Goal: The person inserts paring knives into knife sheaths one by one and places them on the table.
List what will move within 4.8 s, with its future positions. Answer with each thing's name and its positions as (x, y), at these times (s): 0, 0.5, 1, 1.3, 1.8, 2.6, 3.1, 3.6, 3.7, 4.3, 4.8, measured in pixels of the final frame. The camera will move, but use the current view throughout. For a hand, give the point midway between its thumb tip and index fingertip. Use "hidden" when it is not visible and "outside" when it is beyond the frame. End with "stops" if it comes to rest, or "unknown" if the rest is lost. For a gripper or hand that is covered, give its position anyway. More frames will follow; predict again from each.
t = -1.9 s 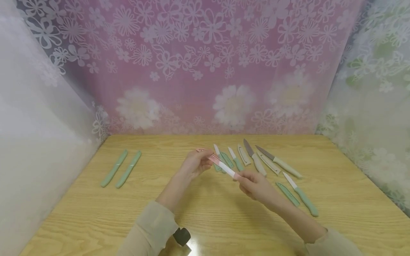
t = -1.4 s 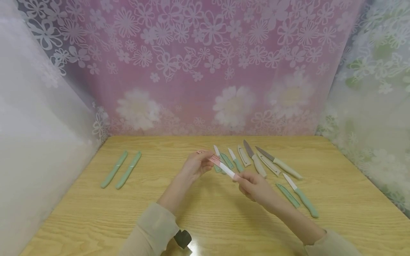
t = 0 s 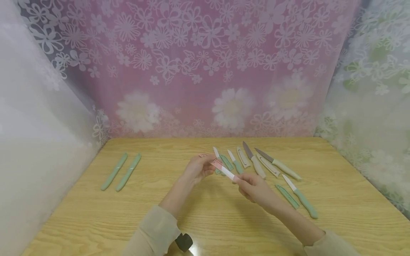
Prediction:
pink paring knife: (235, 179) (236, 179) (236, 180) (236, 180) (236, 180) (234, 180) (224, 175) (211, 165) (196, 159) (148, 168) hidden
pink knife sheath: (211, 161) (215, 163) (217, 165) (217, 166) (218, 166) (220, 170) (213, 161) (205, 145) (196, 142) (152, 155) (152, 158)
left hand: (221, 158) (224, 160) (225, 161) (226, 162) (227, 164) (229, 167) (223, 161) (216, 162) (203, 157) (155, 166) (154, 162)
right hand: (238, 182) (238, 182) (238, 183) (238, 182) (237, 183) (235, 182) (228, 191) (222, 189) (225, 191) (246, 181) (229, 167)

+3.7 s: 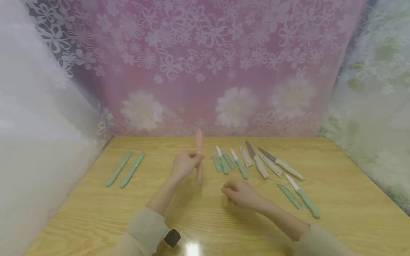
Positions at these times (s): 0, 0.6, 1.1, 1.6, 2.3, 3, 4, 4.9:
pink paring knife: (199, 157) (152, 165) hidden hidden (149, 171) stops
pink knife sheath: (199, 140) (156, 153) (156, 156) (155, 157) stops
green paring knife: (223, 160) (223, 160) (223, 160) (224, 157) (225, 158) (224, 159) (229, 158) (231, 167)
green knife sheath: (217, 164) (217, 164) (217, 164) (217, 164) (224, 167) (212, 168) (199, 156) (202, 148)
left hand: (206, 156) (158, 164) (157, 160) (178, 157) (222, 164) (205, 169) (202, 156) (204, 145)
right hand: (228, 190) (248, 180) (232, 166) (229, 164) (229, 165) (228, 165) (233, 163) (237, 174)

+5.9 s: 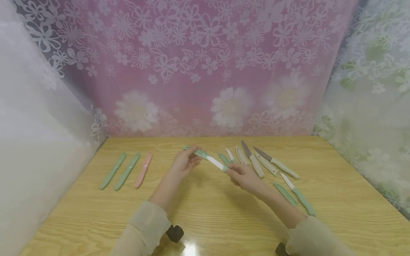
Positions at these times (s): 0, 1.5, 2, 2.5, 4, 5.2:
green paring knife: (226, 169) (228, 173) (228, 173) (228, 173) (226, 174) (206, 165)
green knife sheath: (197, 152) (201, 156) (202, 157) (203, 157) (208, 162) (200, 151)
left hand: (203, 148) (210, 152) (211, 154) (212, 155) (217, 160) (213, 168)
right hand: (229, 172) (230, 174) (230, 175) (230, 176) (226, 175) (214, 187)

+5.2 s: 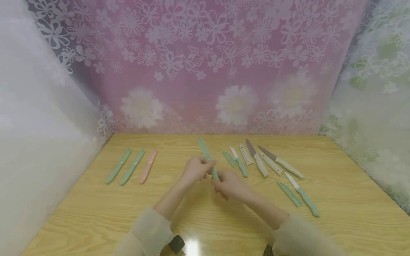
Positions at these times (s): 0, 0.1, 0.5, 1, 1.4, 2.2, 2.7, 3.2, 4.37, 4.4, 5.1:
green paring knife: (211, 163) (208, 162) (173, 161) (165, 167) stops
green knife sheath: (204, 149) (202, 146) (176, 147) (168, 154) stops
green paring knife: (239, 161) (239, 161) (239, 161) (239, 161) (239, 161) (239, 160) (238, 160) (240, 162) (235, 169) (235, 169) (231, 170)
green knife sheath: (229, 159) (229, 159) (229, 159) (229, 159) (229, 159) (223, 162) (220, 165) (212, 160) (206, 155) (206, 155) (199, 152)
left hand: (218, 166) (215, 165) (181, 160) (170, 166) (188, 154) (234, 164) (219, 165) (216, 163) (212, 152) (212, 153) (208, 151)
right hand: (218, 185) (217, 186) (232, 178) (241, 174) (247, 166) (245, 164) (245, 163) (245, 166) (239, 170) (239, 170) (234, 172)

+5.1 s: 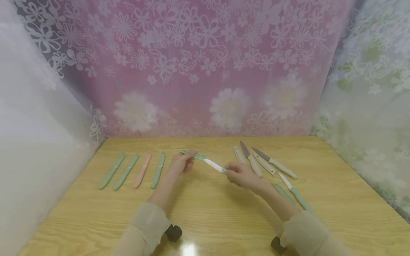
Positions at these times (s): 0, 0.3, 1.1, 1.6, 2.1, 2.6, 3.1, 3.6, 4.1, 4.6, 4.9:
green paring knife: (225, 171) (223, 171) (223, 172) (224, 173) (223, 173) (223, 173) (223, 173) (223, 173) (223, 173) (220, 174) (211, 173)
green knife sheath: (193, 154) (195, 154) (198, 154) (201, 155) (203, 157) (206, 159) (207, 161) (209, 161) (211, 162) (207, 161) (202, 160)
left hand: (202, 153) (203, 149) (206, 149) (209, 150) (211, 152) (215, 154) (216, 156) (219, 157) (220, 158) (216, 156) (211, 161)
right hand: (228, 173) (226, 173) (226, 175) (226, 175) (225, 175) (226, 175) (226, 175) (226, 175) (226, 174) (225, 183) (222, 186)

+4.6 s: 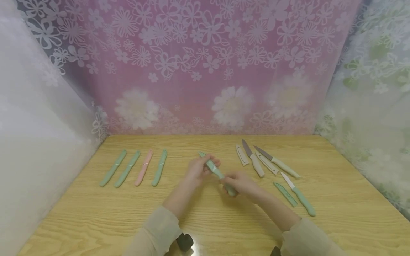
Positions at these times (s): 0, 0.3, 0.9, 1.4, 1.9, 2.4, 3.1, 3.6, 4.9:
green paring knife: (220, 176) (212, 173) (206, 163) (178, 166) (177, 170) stops
green knife sheath: (208, 161) (202, 160) (201, 149) (181, 152) (179, 156) stops
cream knife with steel blade: (253, 158) (253, 158) (253, 158) (253, 158) (253, 158) (253, 158) (254, 161) (253, 162) (248, 166)
cream knife sheath: (242, 155) (242, 155) (242, 155) (242, 155) (242, 155) (242, 155) (239, 156) (228, 155) (212, 153)
left hand: (217, 156) (212, 162) (212, 166) (182, 170) (182, 168) (228, 160) (250, 168) (235, 165) (220, 151)
right hand: (226, 185) (222, 188) (215, 181) (232, 176) (248, 169) (258, 163) (256, 162) (258, 163) (254, 169)

